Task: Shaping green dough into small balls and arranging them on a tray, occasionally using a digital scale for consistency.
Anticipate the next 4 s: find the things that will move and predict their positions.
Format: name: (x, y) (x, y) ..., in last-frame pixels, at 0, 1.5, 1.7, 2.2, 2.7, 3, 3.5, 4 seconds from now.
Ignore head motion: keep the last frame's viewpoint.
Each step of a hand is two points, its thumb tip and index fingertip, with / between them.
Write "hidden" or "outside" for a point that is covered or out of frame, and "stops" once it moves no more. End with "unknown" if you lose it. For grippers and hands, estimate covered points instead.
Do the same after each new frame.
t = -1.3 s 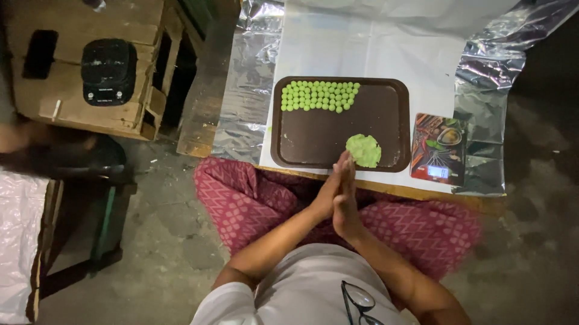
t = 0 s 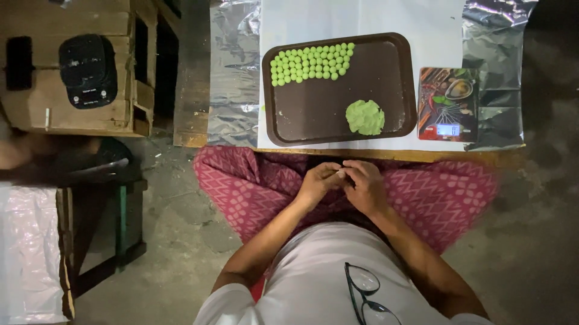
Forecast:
small green dough ball: (341, 171) (271, 86) stops
left hand: (343, 174)/(340, 168) (283, 91)/(267, 86) (294, 99)/(286, 96) (345, 139)/(345, 123) (346, 137)/(347, 116) stops
right hand: (339, 174)/(343, 171) (351, 144)/(356, 136) (357, 131)/(365, 124) (349, 125)/(358, 116) (350, 120)/(359, 118) (357, 124)/(360, 119) (353, 126)/(359, 117) (353, 128)/(356, 118)

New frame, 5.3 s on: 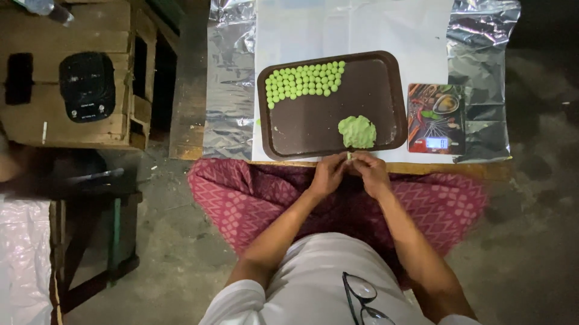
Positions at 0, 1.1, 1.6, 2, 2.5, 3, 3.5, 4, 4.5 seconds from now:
small green dough piece: (349, 158) (323, 152) (338, 149) (340, 151) (384, 136) (427, 121) (427, 126) stops
left hand: (350, 162)/(351, 156) (322, 153)/(322, 150) (333, 149)/(334, 146) (337, 153)/(338, 147) (344, 154)/(348, 150) (330, 153)/(331, 150) (308, 162)/(307, 153) stops
right hand: (351, 159)/(350, 156) (342, 130)/(350, 128) (342, 150)/(339, 149) (342, 156)/(340, 148) (353, 159)/(347, 150) (420, 130)/(430, 121) (378, 179)/(376, 169) (377, 176)/(376, 168) (376, 174)/(376, 167)

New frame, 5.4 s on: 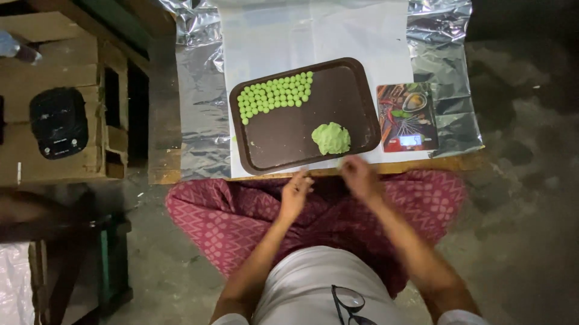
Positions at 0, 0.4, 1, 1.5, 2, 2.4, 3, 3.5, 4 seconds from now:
small green dough piece: (341, 165) (321, 194) (321, 186) (325, 192) (326, 201) (322, 186) (321, 187) (322, 188) (326, 183)
left hand: (308, 180)/(309, 171) (317, 190)/(322, 192) (319, 187)/(328, 186) (320, 188)/(328, 193) (325, 193)/(326, 200) (317, 177)/(325, 186) (320, 184)/(325, 182) (322, 185)/(327, 184) (325, 186)/(333, 178)
right hand: (345, 165)/(345, 162) (325, 195)/(324, 193) (317, 193)/(318, 180) (325, 186)/(320, 185) (322, 202)/(325, 194) (321, 187)/(322, 180) (324, 184)/(325, 179) (326, 188)/(327, 183) (328, 184)/(327, 176)

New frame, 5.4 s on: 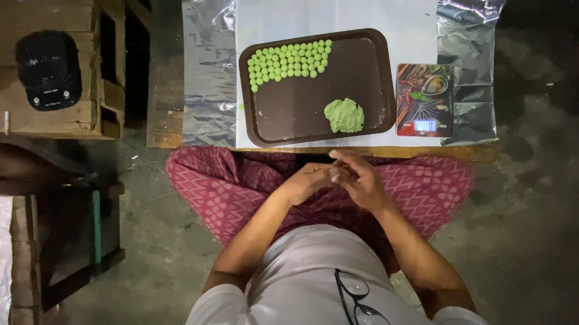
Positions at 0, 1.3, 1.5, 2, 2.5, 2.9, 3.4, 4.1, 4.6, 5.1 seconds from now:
left hand: (332, 169)/(342, 173) (330, 168)/(343, 164) (332, 165)/(341, 170) (331, 173)/(338, 180) (330, 172)/(338, 178) (328, 170)/(339, 174) (330, 172)/(333, 182) (326, 166)/(333, 175) (326, 163)/(338, 167) (323, 162)/(332, 172)

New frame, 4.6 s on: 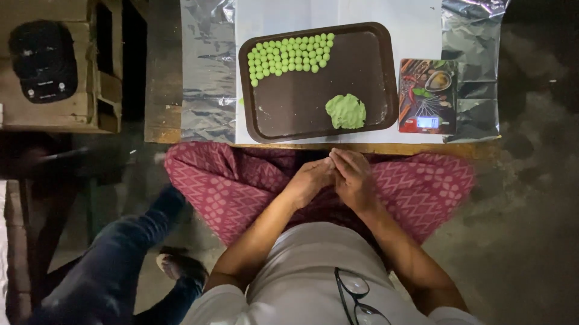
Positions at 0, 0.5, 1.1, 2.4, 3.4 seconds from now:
left hand: (328, 160)/(339, 164) (325, 159)/(333, 170) (332, 161)/(340, 158) (333, 165)/(339, 122) (350, 165)/(345, 121)
right hand: (329, 166)/(330, 150) (330, 168)/(334, 149) (329, 167)/(340, 138) (338, 158)/(353, 121) (352, 169)/(342, 154)

